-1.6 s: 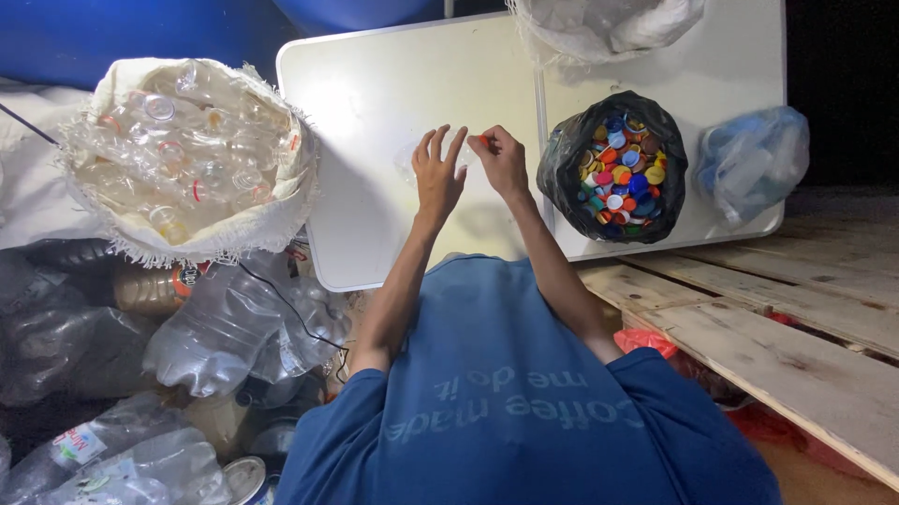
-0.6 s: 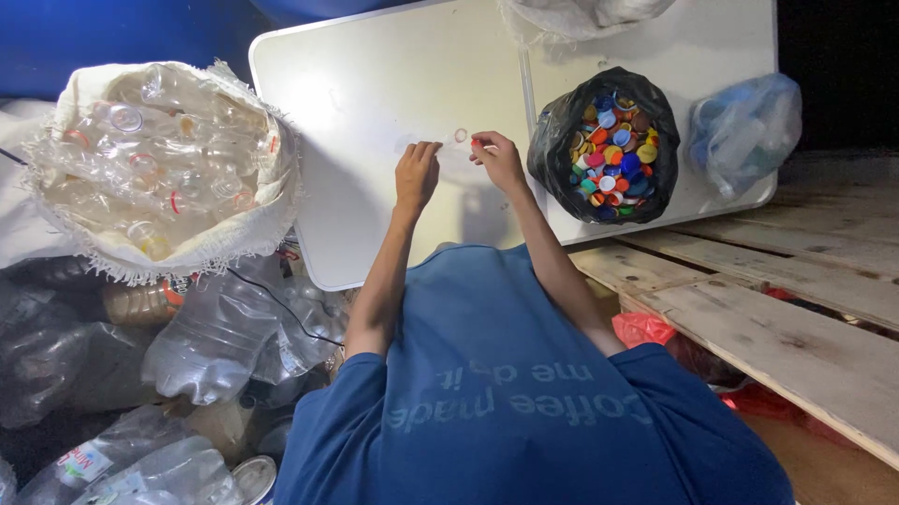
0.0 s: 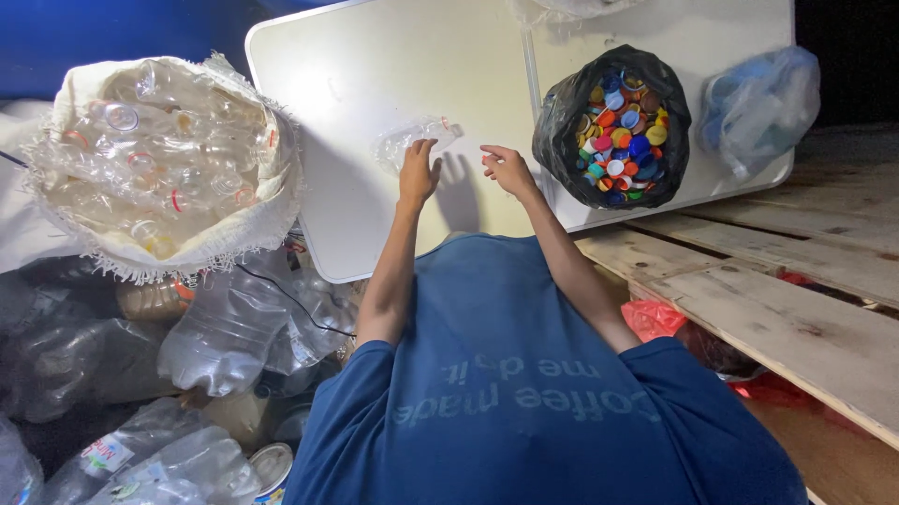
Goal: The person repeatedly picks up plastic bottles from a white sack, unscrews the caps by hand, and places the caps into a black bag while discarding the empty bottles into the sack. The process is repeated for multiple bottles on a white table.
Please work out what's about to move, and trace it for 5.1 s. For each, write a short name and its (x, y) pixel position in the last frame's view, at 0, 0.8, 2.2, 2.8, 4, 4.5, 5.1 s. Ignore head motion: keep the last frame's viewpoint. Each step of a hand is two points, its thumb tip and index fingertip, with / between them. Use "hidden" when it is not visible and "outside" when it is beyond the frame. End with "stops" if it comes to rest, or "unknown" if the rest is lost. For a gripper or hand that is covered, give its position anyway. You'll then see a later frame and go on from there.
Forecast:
crumpled clear bottle with red neck ring: (416, 140) (469, 142) (478, 164) (405, 165) (75, 234) hidden hidden
red bottle cap: (490, 160) (677, 156) hidden hidden hidden hidden hidden
frayed white sack full of clear bottles: (166, 166) (166, 166) (166, 166) (166, 166) (161, 234) (144, 245) (166, 226)
left hand: (440, 160)/(436, 138) (621, 175)/(633, 163) (467, 205)/(466, 186) (443, 192)/(410, 191) (107, 268)/(88, 262) (86, 281)/(43, 277) (78, 182)/(59, 162)
right hand: (485, 158)/(481, 149) (672, 153)/(681, 144) (485, 184)/(479, 162) (430, 163)/(434, 138) (57, 186)/(43, 192) (116, 230)/(72, 245) (103, 224)/(74, 240)

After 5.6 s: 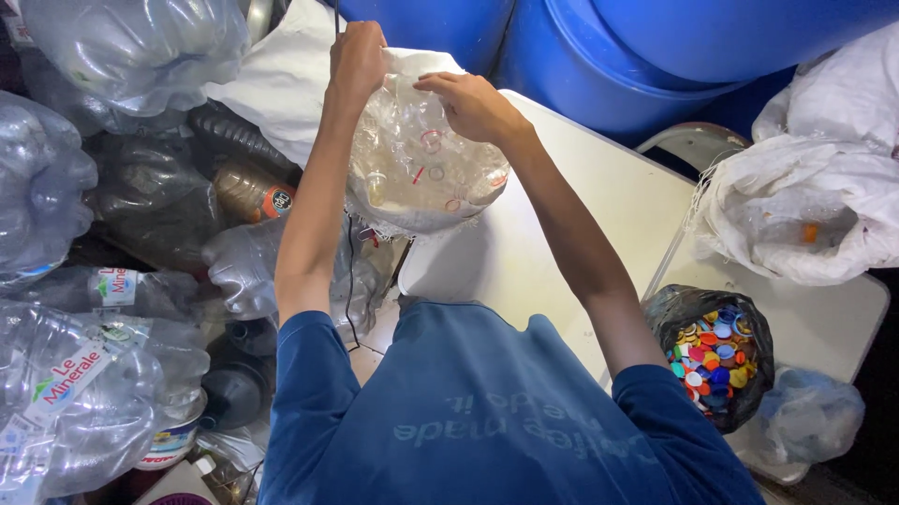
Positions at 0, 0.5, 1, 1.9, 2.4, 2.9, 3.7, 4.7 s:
frayed white sack full of clear bottles: (421, 143) (420, 144) (419, 141) (421, 131) (426, 129) (400, 130) stops
nearly empty white sack: (796, 210) (796, 210) (796, 210) (796, 210) (796, 210) (796, 210) (796, 210) (813, 225)
left hand: (378, 53)/(379, 45) (367, 43)/(373, 42) (371, 55)/(372, 45) (371, 45)/(370, 32) (360, 132)/(340, 122) (342, 141)/(324, 123) (580, 235)/(590, 221) unknown
right hand: (451, 103)/(417, 83) (434, 112)/(403, 81) (410, 143)/(408, 87) (411, 120)/(396, 61) (392, 151)/(386, 113) (430, 154)/(430, 120) (719, 273)/(739, 262) (799, 241)/(832, 228)

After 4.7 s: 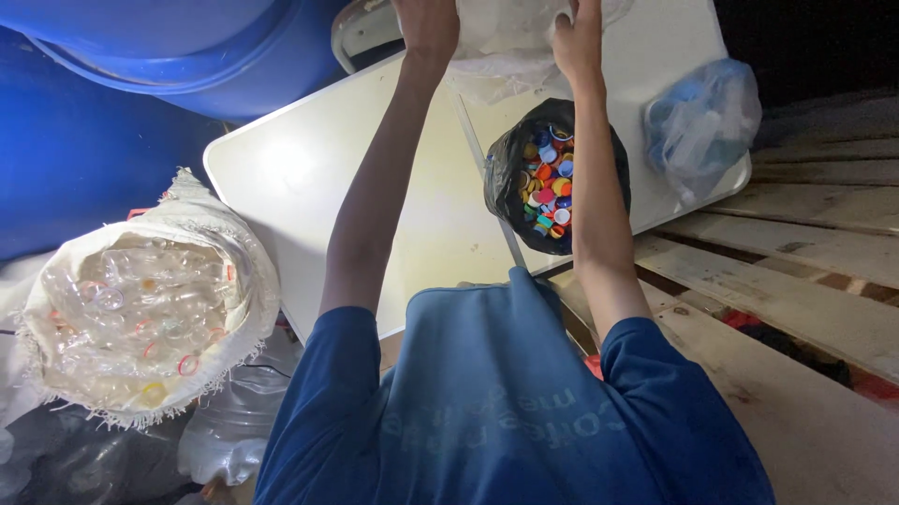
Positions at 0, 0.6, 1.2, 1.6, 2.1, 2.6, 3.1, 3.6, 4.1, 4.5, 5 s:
small clear bottle with orange neck ring: hidden (487, 15) (487, 32) (472, 116) (398, 258) (382, 291) (394, 307) (399, 308) (394, 289) (396, 288) (405, 247)
orange bottle cap: hidden hidden outside (484, 76) (409, 252) (393, 295) (401, 308) (405, 313) (423, 289) (421, 302) (433, 256)
nearly empty white sack: (513, 35) outside outside (473, 265) stops
right hand: (558, 14)/outside (487, 32)/(500, 1) (505, 47)/(499, 37) (483, 158)/(480, 148) (432, 248)/(437, 229) (392, 276)/(405, 266) (406, 288)/(410, 274) (415, 304)/(407, 297) (425, 278)/(423, 266) (424, 294)/(420, 280) (429, 249)/(429, 239)

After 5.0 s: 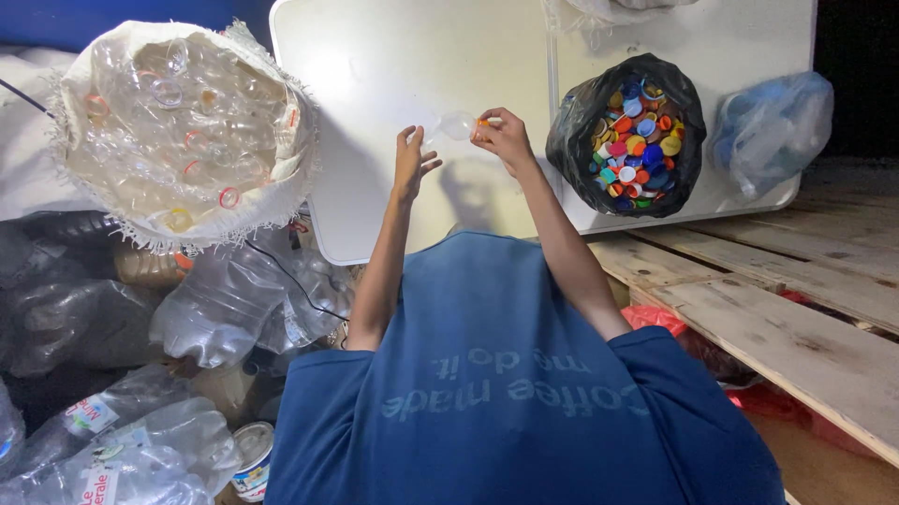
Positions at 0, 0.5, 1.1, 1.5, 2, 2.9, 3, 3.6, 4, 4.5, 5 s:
small clear bottle with orange neck ring: (445, 128) (434, 133) (470, 110) stops
orange bottle cap: (482, 128) (462, 152) (485, 137) (532, 128) (636, 142) (606, 165) stops
black bag of colorful caps: (628, 137) (628, 137) (628, 137) (628, 137) (628, 137) (622, 109) (620, 121) (624, 126) (607, 139) (619, 137) (610, 144)
left hand: (420, 128)/(414, 126) (422, 141)/(406, 119) (435, 148)/(411, 115) (505, 143)/(498, 95) (624, 152)/(650, 136) (611, 141)/(621, 103) (599, 140)/(612, 110) (591, 151)/(604, 120) (565, 171)/(580, 138) (553, 151)/(545, 124) (477, 161)/(488, 138)
right hand: (475, 127)/(478, 118) (463, 138)/(468, 135) (476, 140)/(485, 124) (529, 134)/(550, 107) (654, 138)/(679, 124) (689, 139)/(741, 129) (684, 147)/(726, 153) (672, 149)/(702, 157) (662, 169)/(678, 172) (670, 145)/(705, 132) (513, 144)/(512, 130)

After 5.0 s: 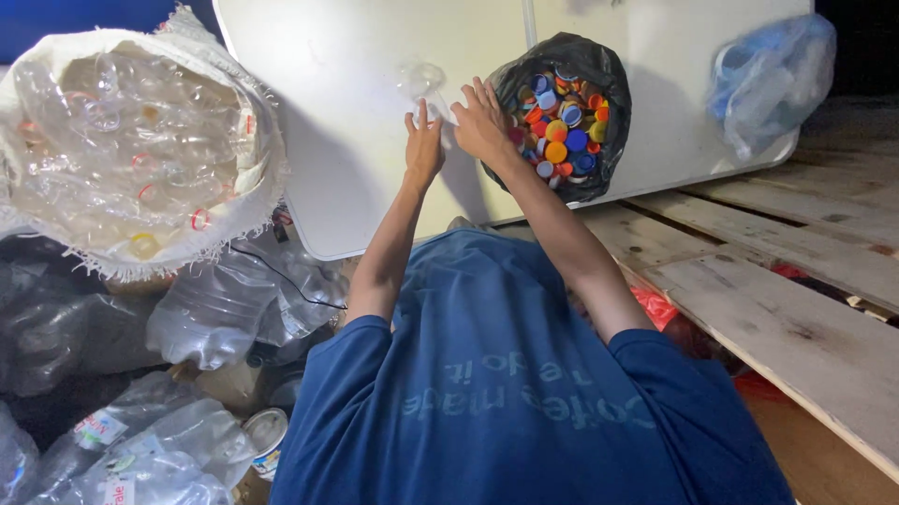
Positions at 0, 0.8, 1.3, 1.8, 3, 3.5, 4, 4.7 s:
small clear bottle with orange neck ring: (423, 90) (423, 90) (423, 90) (423, 90) (374, 139) (320, 158) (349, 154) (374, 152)
black bag of colorful caps: (558, 119) (552, 125) (547, 129) (529, 135) (526, 168) stops
left hand: (431, 142)/(440, 117) (488, 108)/(484, 110) (484, 145)/(480, 123) (472, 133)/(453, 111) (361, 182)/(341, 163) (233, 179)/(232, 159) (245, 143)/(253, 153) (284, 120)/(276, 140)
right hand: (458, 124)/(455, 109) (543, 46)/(571, 33) (539, 63)/(562, 63) (547, 59)/(567, 49) (380, 161)/(360, 136) (304, 173)/(297, 144) (353, 144)/(345, 152) (381, 136)/(373, 168)

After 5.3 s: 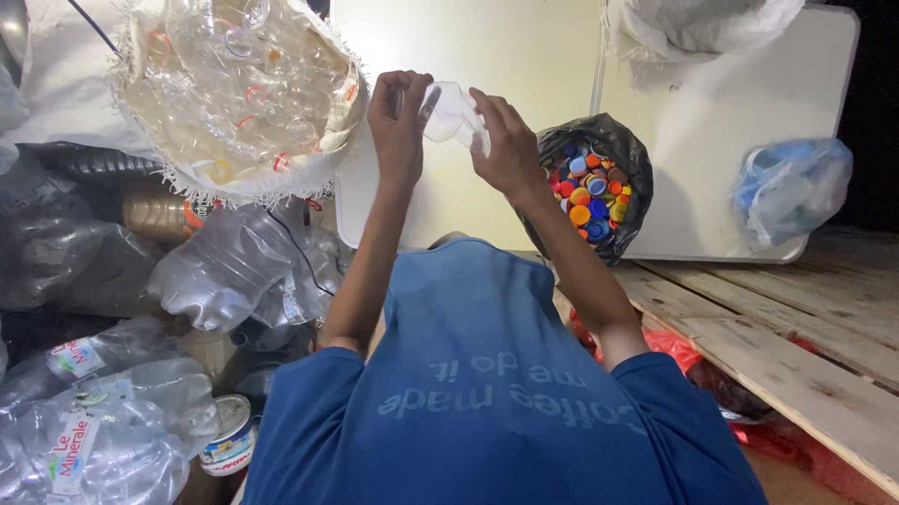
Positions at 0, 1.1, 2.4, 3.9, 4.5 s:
small clear bottle with orange neck ring: (449, 114) (479, 159) (456, 200) (489, 173) (421, 147)
left hand: (415, 80)/(408, 85) (467, 189)/(471, 156) (463, 183)/(469, 210) (471, 167)/(470, 159) (416, 171)/(403, 131)
right hand: (472, 147)/(473, 94) (498, 144)/(493, 136) (472, 205)/(482, 180) (503, 194)/(502, 190) (430, 167)/(426, 140)

